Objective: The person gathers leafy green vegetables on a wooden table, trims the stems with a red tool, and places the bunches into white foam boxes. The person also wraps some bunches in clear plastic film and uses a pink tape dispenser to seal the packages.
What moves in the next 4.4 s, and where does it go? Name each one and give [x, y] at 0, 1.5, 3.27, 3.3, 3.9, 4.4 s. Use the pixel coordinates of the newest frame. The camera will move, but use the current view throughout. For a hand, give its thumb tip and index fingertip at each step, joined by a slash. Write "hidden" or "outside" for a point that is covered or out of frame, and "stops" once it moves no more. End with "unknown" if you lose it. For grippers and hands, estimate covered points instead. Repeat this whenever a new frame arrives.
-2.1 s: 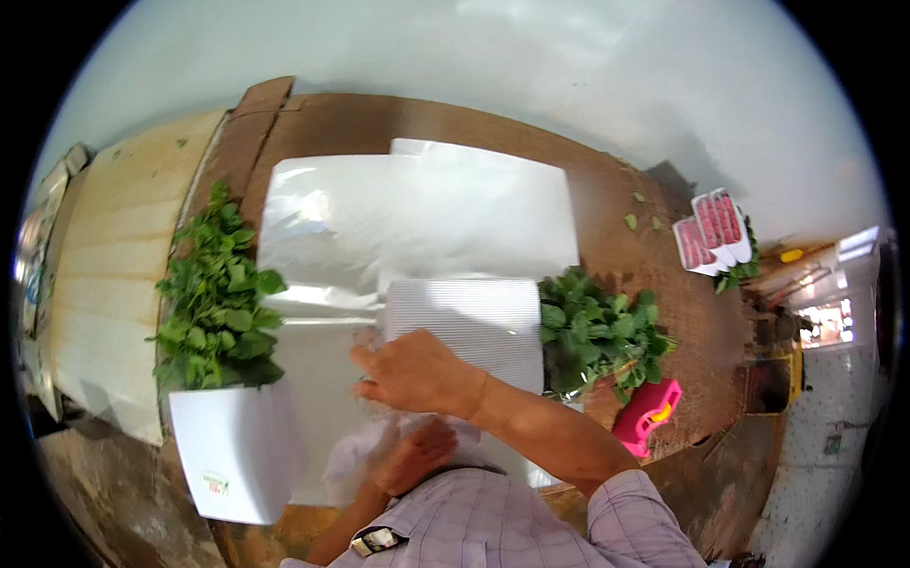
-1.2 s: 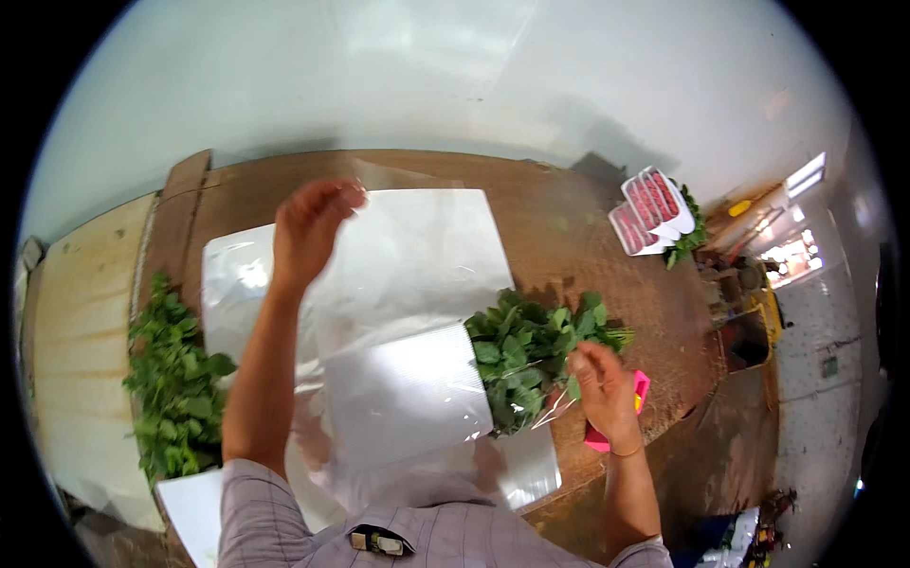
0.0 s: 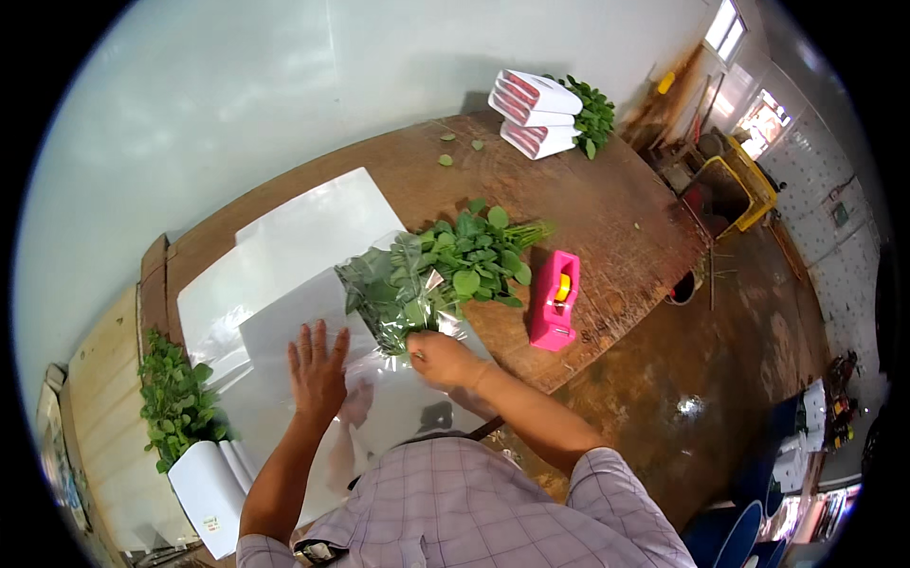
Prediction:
clear plastic wrapping sheet: [348, 319] [347, 325] hidden hidden [351, 318] [319, 356]
left hand: [337, 370]/[341, 333] [338, 369]/[340, 337] [508, 317]/[499, 323] [508, 318]/[499, 324] [390, 350]/[396, 350] [246, 327]/[223, 307]
right hand: [424, 357]/[418, 354] [377, 349]/[387, 353] [517, 434]/[513, 439] [515, 435]/[512, 439] [461, 457]/[457, 461] [322, 437]/[326, 444]

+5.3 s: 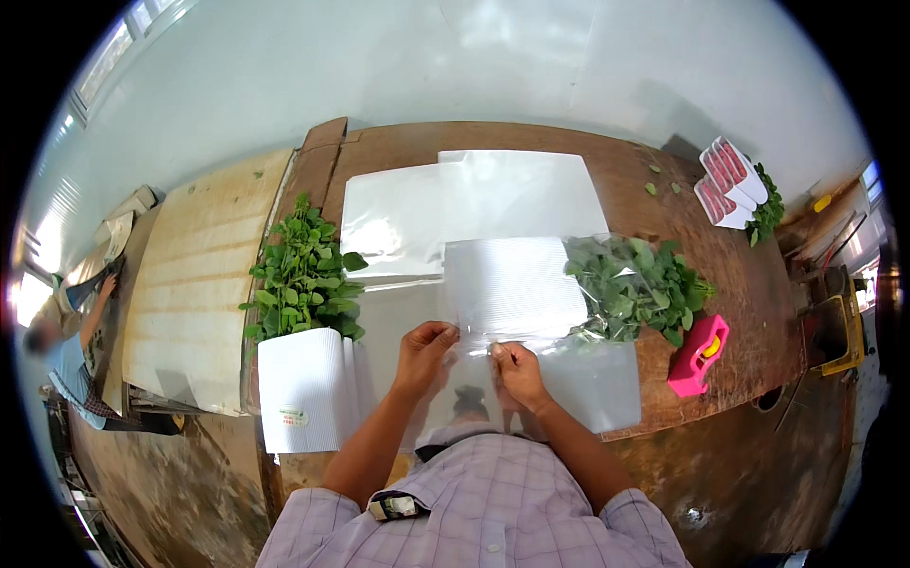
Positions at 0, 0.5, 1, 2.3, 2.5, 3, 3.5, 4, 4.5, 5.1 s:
rose bouquet in white corrugated sleeve: [572, 287] [572, 287] [572, 287] [554, 284] [570, 277] [550, 285] stops
left hand: [451, 330]/[454, 330] [434, 353]/[437, 351] [561, 327]/[552, 305] [585, 298]/[576, 268] [593, 302]/[585, 270] [588, 302]/[585, 263] [589, 303]/[585, 263] [583, 299]/[591, 266] [589, 310]/[597, 268] [695, 396]/[684, 400]
right hand: [497, 349]/[495, 366] [525, 380]/[525, 361] [610, 303]/[604, 299] [600, 307]/[593, 302] [611, 292]/[605, 290] [723, 378]/[711, 380] [683, 397]/[674, 405] [594, 288]/[590, 305] [673, 369]/[665, 373] [626, 483]/[617, 487]

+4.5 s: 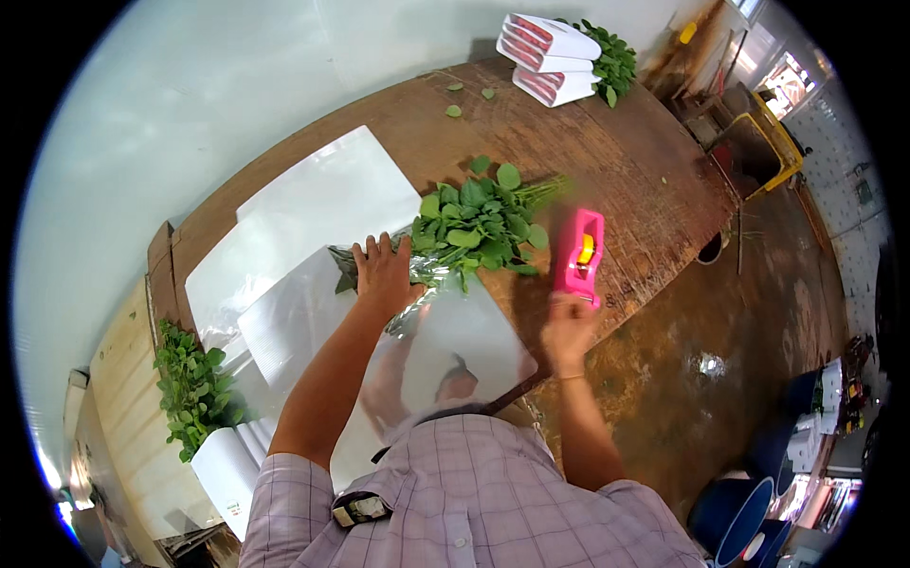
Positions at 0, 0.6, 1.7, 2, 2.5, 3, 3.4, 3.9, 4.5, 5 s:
clear plastic wrapping sheet: [334, 298] [342, 298] [329, 307] [330, 309] [351, 295] [350, 303] stops
left hand: [423, 284]/[411, 236] [599, 314]/[591, 320] [426, 275]/[426, 221] [436, 292]/[445, 214] [460, 260]/[468, 221] [606, 313]/[600, 321] [477, 303]/[477, 301] [356, 358]/[327, 295] [270, 338]/[265, 331] [299, 376]/[299, 366]
right hand: [554, 298]/[549, 304] [564, 432]/[556, 439] [477, 356]/[475, 359] [405, 260]/[400, 258] [596, 297]/[588, 299] [575, 411]/[569, 422] [511, 396]/[508, 401] [383, 370]/[389, 383] [424, 327]/[427, 327] [462, 276]/[443, 276]

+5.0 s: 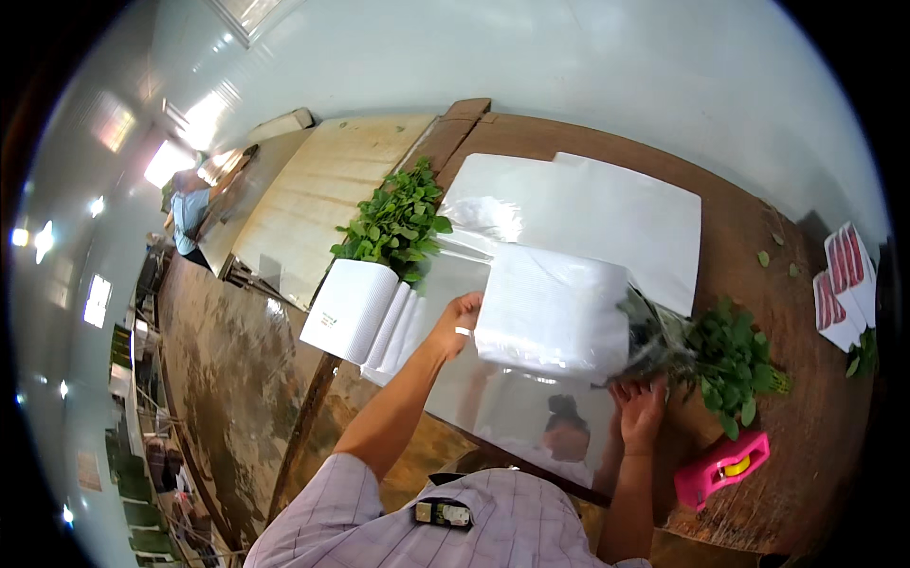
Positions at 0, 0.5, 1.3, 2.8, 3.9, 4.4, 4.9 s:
rose bouquet in white corrugated sleeve: [619, 327] [652, 404] [817, 505] stops
rose bouquet in white corrugated sleeve: [856, 284] [856, 284] [856, 284] hidden [694, 362] [754, 384] [742, 379]
clear plastic wrapping sheet: [583, 319] [603, 400] [806, 515] stops
left hand: [491, 312]/[498, 307] [479, 408]/[495, 391] [778, 516]/[781, 507] unknown
right hand: [662, 381]/[650, 366] [723, 432]/[715, 405] unknown

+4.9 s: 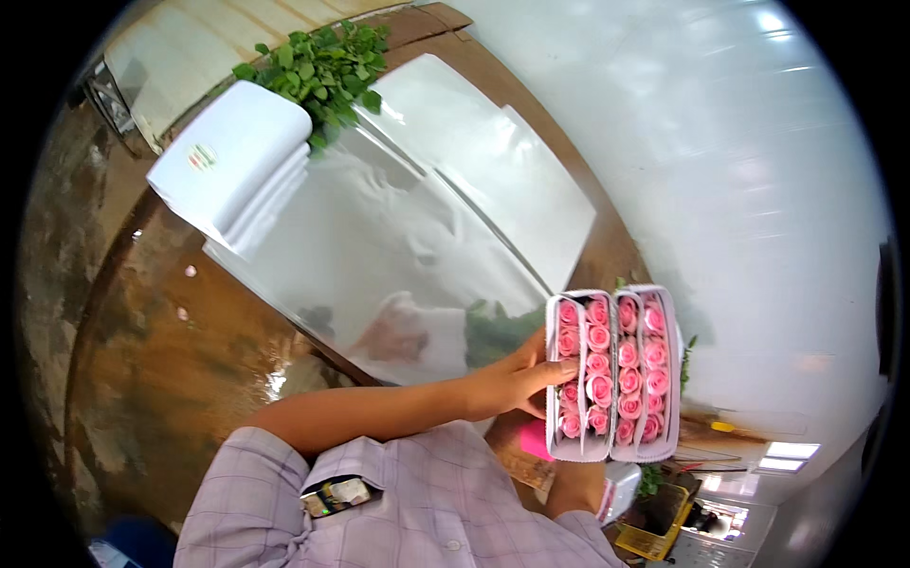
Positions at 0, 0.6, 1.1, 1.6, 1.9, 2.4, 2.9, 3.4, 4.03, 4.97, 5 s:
rose bouquet in white corrugated sleeve: [611, 369] [527, 277] [511, 280] [500, 267] [509, 277] stops
clear plastic wrapping sheet: hidden hidden hidden hidden [386, 273] [386, 273] [390, 290] [392, 309] [418, 268] [487, 276] [489, 276]
left hand: [581, 359]/[575, 326] [454, 172]/[452, 186] [403, 246]/[405, 230] [404, 230]/[399, 225] [420, 378]/[421, 365] [435, 385]/[435, 374] [459, 359]/[447, 352] [400, 362]/[401, 354] [426, 374]/[424, 364] [510, 258]/[521, 216] [507, 257]/[515, 219]
right hand: [619, 402]/[609, 388] [584, 363]/[572, 348] [575, 361]/[563, 351] [502, 322]/[507, 313] [448, 377]/[458, 358] [449, 379]/[454, 368] [464, 387]/[464, 374] [452, 390]/[455, 391] [519, 338]/[514, 333] [574, 300]/[573, 310] [574, 302]/[573, 312]

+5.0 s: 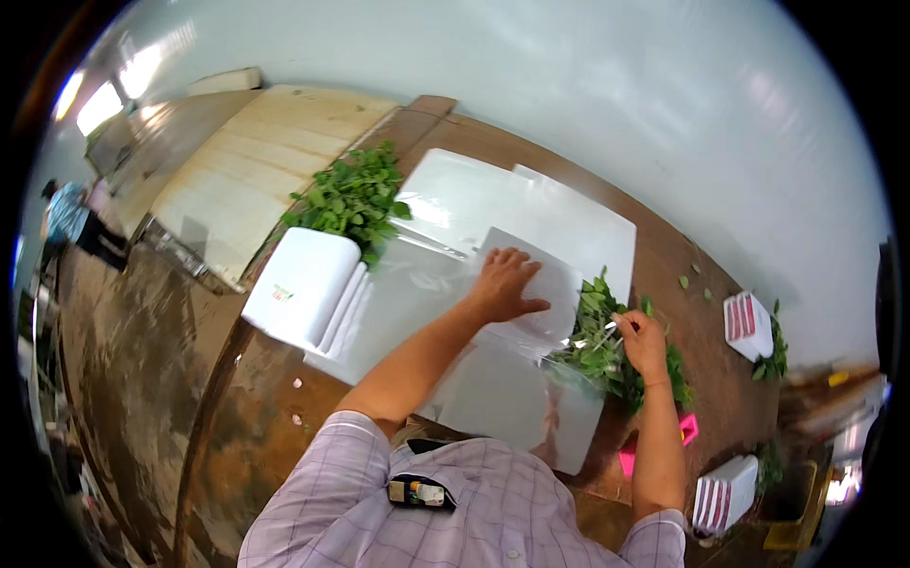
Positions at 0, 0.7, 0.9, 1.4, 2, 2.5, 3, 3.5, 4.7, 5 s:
clear plastic wrapping sheet: [537, 321] [520, 312] [523, 316] [529, 320] [531, 305] [537, 303] [522, 296] [478, 306] [481, 286] [533, 298]
left hand: [541, 301]/[536, 266] [514, 279]/[509, 277] [513, 277]/[509, 274] [517, 283]/[511, 281] [528, 294]/[526, 284] [564, 334]/[539, 320] [598, 414]/[585, 404] [430, 302]/[466, 319] [501, 187]/[512, 186] [453, 302]/[462, 293]
right hand: [616, 317]/[621, 326] [682, 457]/[674, 459] [650, 461]/[640, 464] [651, 447]/[643, 448] [570, 303]/[587, 312] [584, 296]/[589, 310] [540, 287]/[547, 290] [444, 274]/[457, 267] [543, 241]/[576, 183] [598, 326]/[597, 323]

